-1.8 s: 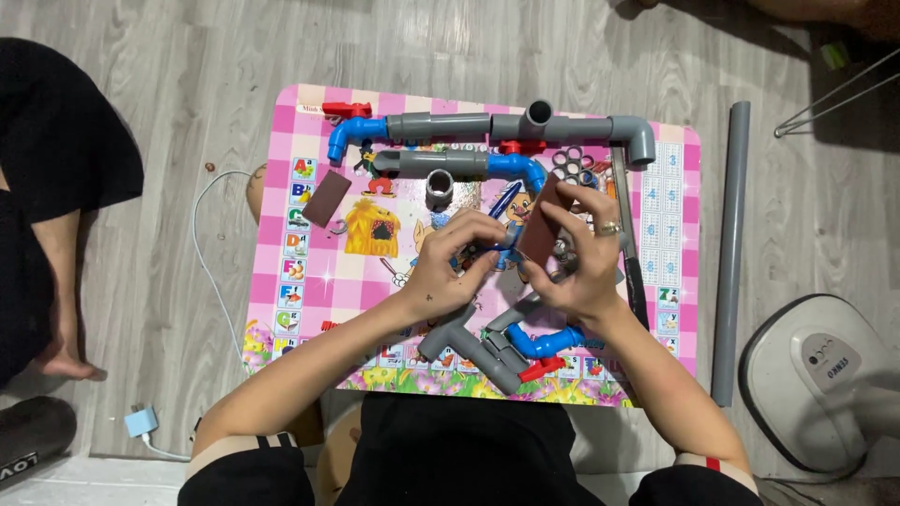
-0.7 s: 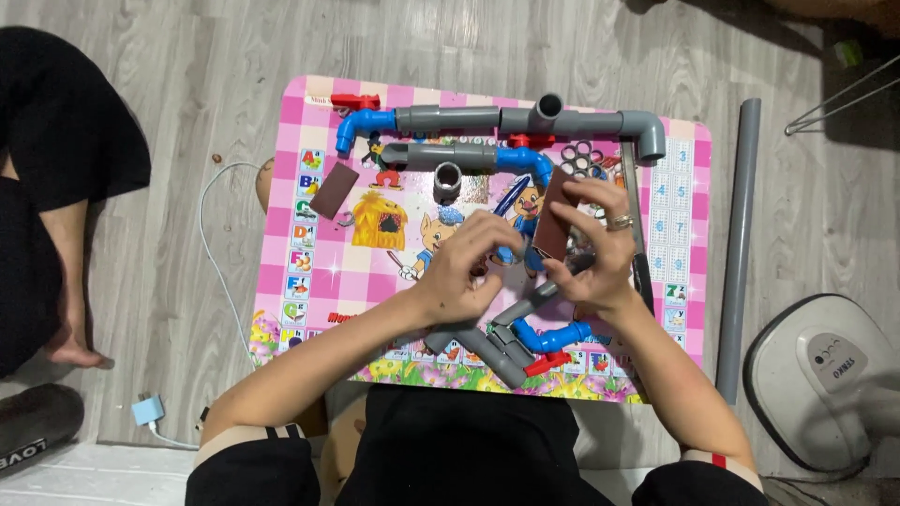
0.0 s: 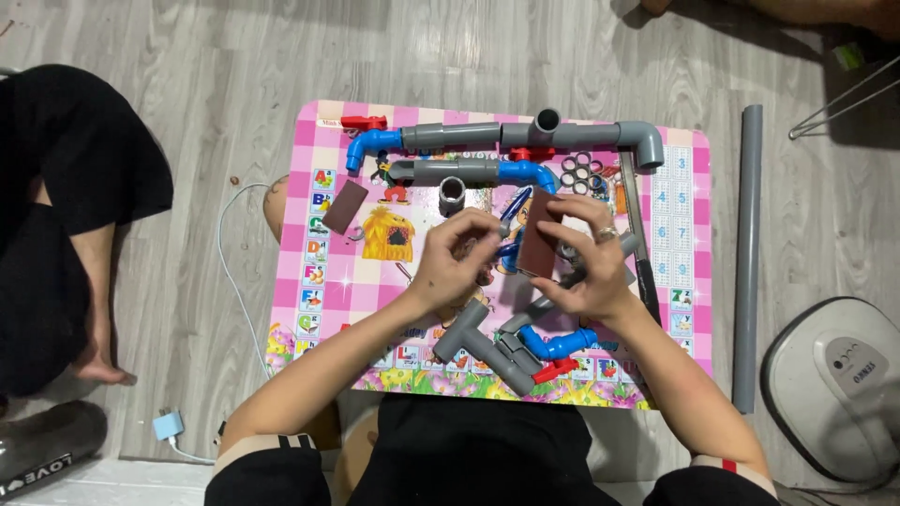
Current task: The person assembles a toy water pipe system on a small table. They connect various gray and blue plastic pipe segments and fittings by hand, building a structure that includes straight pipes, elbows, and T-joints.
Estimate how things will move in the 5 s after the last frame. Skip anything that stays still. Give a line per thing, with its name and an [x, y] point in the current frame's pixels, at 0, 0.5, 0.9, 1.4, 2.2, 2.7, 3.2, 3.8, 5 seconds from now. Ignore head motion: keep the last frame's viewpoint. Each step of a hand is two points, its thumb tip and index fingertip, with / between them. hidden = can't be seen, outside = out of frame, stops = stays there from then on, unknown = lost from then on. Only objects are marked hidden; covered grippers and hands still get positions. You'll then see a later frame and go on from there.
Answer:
folded brown sandpaper: [539, 233] [530, 235] [532, 232] [535, 224] [516, 251] [513, 248] [515, 249] [534, 247] [526, 255]
small gray pipe ring: [502, 229] [492, 216] [488, 209] [492, 215] [488, 215] [486, 216] [487, 217] [502, 227] [508, 247]
left hand: [496, 239]/[505, 238] [480, 216]/[489, 224] [481, 218]/[486, 215] [484, 221]/[488, 216] [486, 224]/[489, 217] [484, 225]/[489, 220] [484, 224]/[489, 219] [495, 238]/[498, 236] [508, 253]/[509, 252]
right hand: [523, 276]/[537, 219] [515, 272]/[530, 220] [513, 267]/[534, 219] [517, 259]/[538, 213] [517, 287]/[520, 245] [503, 286]/[517, 242] [511, 269]/[519, 235] [508, 281]/[543, 246] [505, 286]/[523, 248]

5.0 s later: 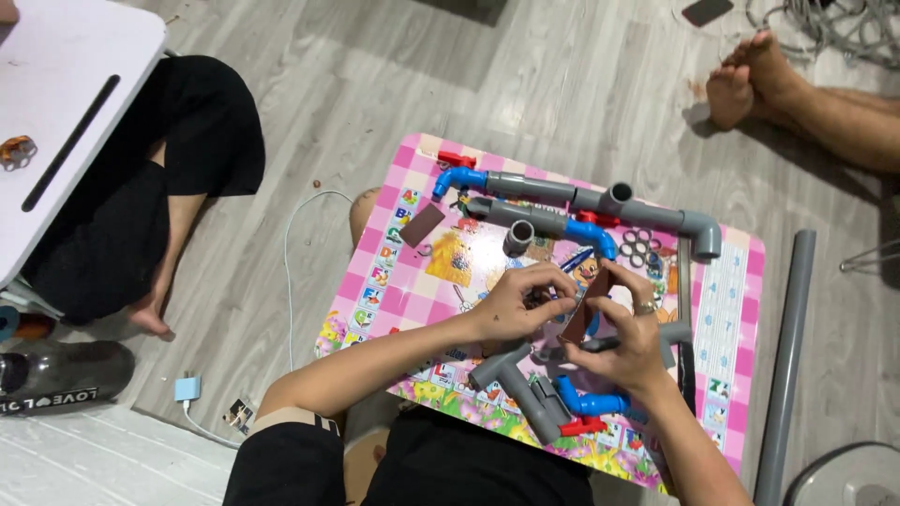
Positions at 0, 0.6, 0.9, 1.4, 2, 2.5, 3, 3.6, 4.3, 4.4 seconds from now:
folded brown sandpaper: [586, 308] [574, 305] [577, 306] [586, 302] [585, 305] [598, 306] [604, 309] [606, 303] [604, 287] [602, 287]
small gray pipe ring: [572, 297] [561, 286] [558, 280] [564, 296] [570, 290] [580, 295] [582, 296] [582, 296] [573, 287] [578, 284]
left hand: [572, 302]/[572, 302] [555, 297]/[557, 292] [551, 296]/[558, 276] [555, 308]/[566, 289] [567, 298]/[574, 281] [575, 302]/[582, 284] [577, 305]/[585, 287] [581, 308]/[587, 285] [567, 291]/[581, 276] [574, 291]/[581, 274]
right hand: [560, 333]/[587, 300] [577, 330]/[591, 313] [585, 325]/[593, 324] [600, 319]/[604, 323] [589, 311]/[597, 291] [597, 300]/[593, 293] [596, 301]/[591, 301] [585, 303]/[607, 281] [603, 316]/[597, 299] [599, 318]/[594, 304]

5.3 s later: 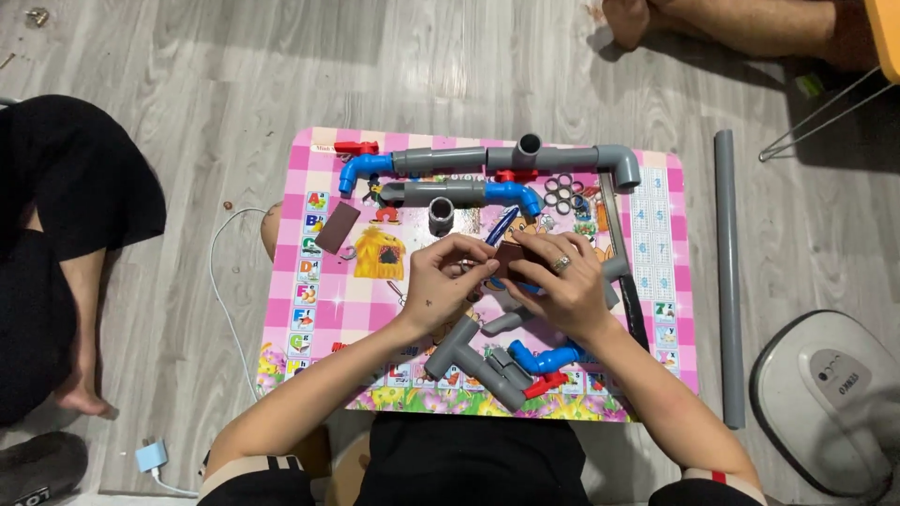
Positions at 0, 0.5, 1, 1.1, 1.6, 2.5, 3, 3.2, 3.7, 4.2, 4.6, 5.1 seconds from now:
folded brown sandpaper: [510, 257] [523, 261] [522, 259] [514, 264] [519, 269] [518, 272] [528, 283] [530, 291] [525, 295] [531, 286] stops
small gray pipe ring: [496, 259] [492, 264] [484, 263] [482, 264] [501, 272] [498, 269] [499, 275] [499, 279] stops
left hand: [500, 266]/[488, 261] [485, 270]/[498, 241] [484, 274]/[497, 237] [482, 273]/[498, 237] [508, 281]/[504, 247] [502, 275]/[501, 257] [502, 278]/[500, 267] [501, 282]/[502, 279] [498, 290]/[497, 280] [500, 290]/[497, 273] [498, 289]/[499, 275] [494, 294]/[511, 290]
right hand: [504, 271]/[506, 265] [519, 268]/[517, 267] [526, 259]/[515, 276] [519, 263]/[512, 281] [517, 270]/[515, 289] [515, 266]/[505, 270] [512, 271]/[504, 273] [514, 277]/[504, 280] [508, 283]/[500, 286] [511, 298]/[519, 256] [507, 296]/[514, 255] [504, 313]/[507, 264]

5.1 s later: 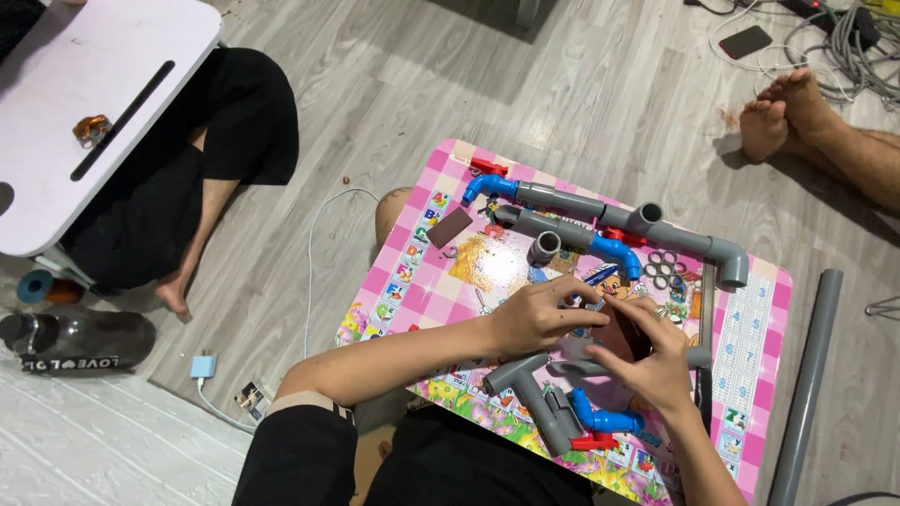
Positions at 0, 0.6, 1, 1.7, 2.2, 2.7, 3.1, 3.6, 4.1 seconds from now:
folded brown sandpaper: [620, 330] [616, 339] [620, 337] [630, 341] [646, 326] [647, 324] [642, 320] [644, 321] [636, 319]
left hand: [589, 317]/[606, 318] [575, 331]/[598, 331] [572, 335]/[592, 334] [573, 342]/[594, 337] [617, 333]/[639, 317] [622, 316]/[646, 309] [619, 313]/[643, 303] [621, 321]/[642, 319] [614, 324]/[633, 314]
right hand: [585, 341]/[605, 296] [586, 353]/[600, 304] [592, 347]/[601, 316] [601, 340]/[603, 327] [611, 324]/[617, 321] [613, 316]/[617, 315] [621, 311]/[615, 303] [608, 320]/[614, 315] [602, 319]/[608, 311]

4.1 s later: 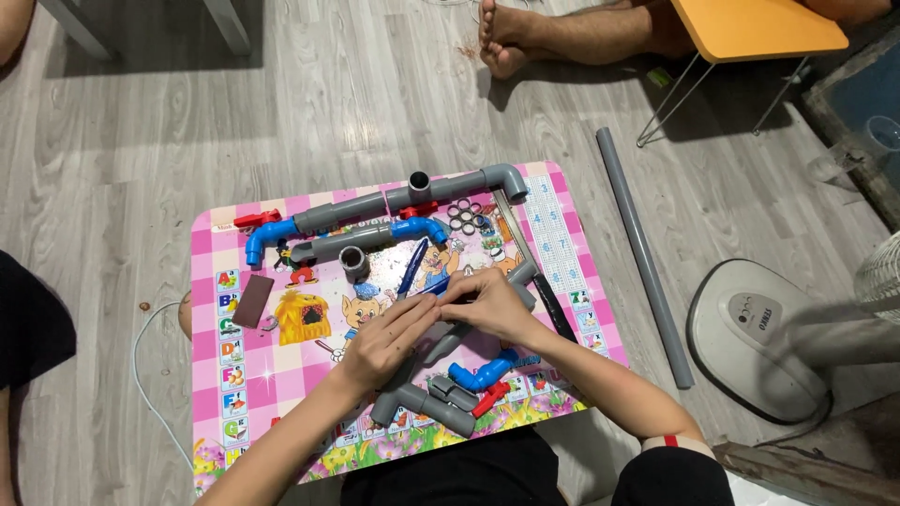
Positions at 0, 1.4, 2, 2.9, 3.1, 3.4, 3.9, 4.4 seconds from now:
left hand: [429, 330]/[442, 308] [418, 308]/[428, 301] [425, 312]/[433, 307] [424, 321]/[434, 318] [424, 322]/[435, 319] [427, 322]/[437, 320] [418, 306]/[428, 298] [426, 313]/[429, 289]
right hand: [436, 316]/[436, 307] [436, 314]/[431, 304] [433, 317]/[430, 308] [437, 323]/[441, 304] [437, 324]/[449, 312] [433, 326]/[444, 315] [434, 315]/[425, 286] [435, 309]/[432, 294]

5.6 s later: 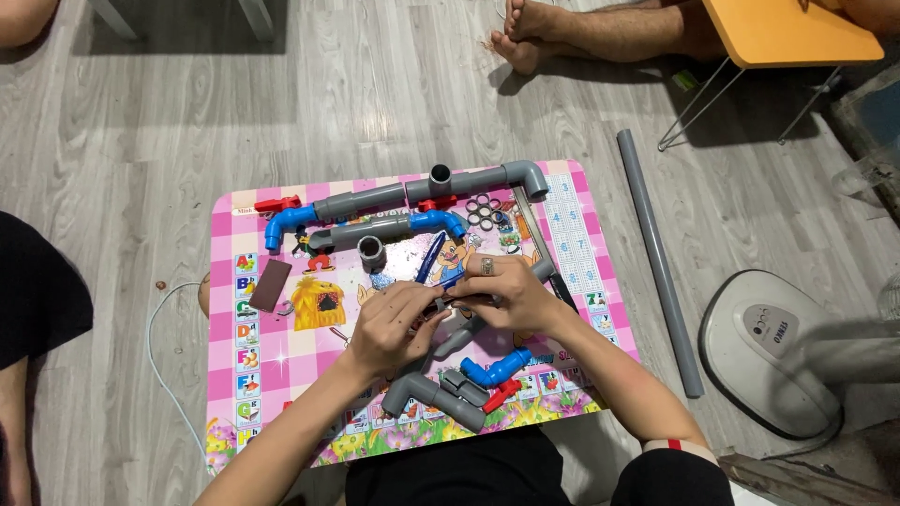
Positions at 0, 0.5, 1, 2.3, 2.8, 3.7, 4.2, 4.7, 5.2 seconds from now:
folded brown sandpaper: [471, 298] [488, 275] [463, 272] [463, 297] [466, 299] [464, 319] [459, 308] [468, 309] [471, 304]
small gray pipe ring: [442, 302] [422, 290] [403, 277] [427, 296] [424, 299] [419, 305] [438, 305] hidden hidden
left hand: [447, 307]/[443, 290] [399, 308]/[392, 290] [409, 282]/[404, 261] [425, 302]/[430, 280] [425, 311]/[430, 287] [419, 321]/[419, 294] [436, 311]/[441, 296] [442, 315]/[453, 299] [440, 312]/[452, 300]
right hand: [455, 299]/[457, 300] [499, 279]/[498, 280] [463, 286]/[453, 260] [449, 306]/[443, 282] [453, 308]/[451, 303] [460, 324]/[444, 317] [451, 307]/[448, 307] stops

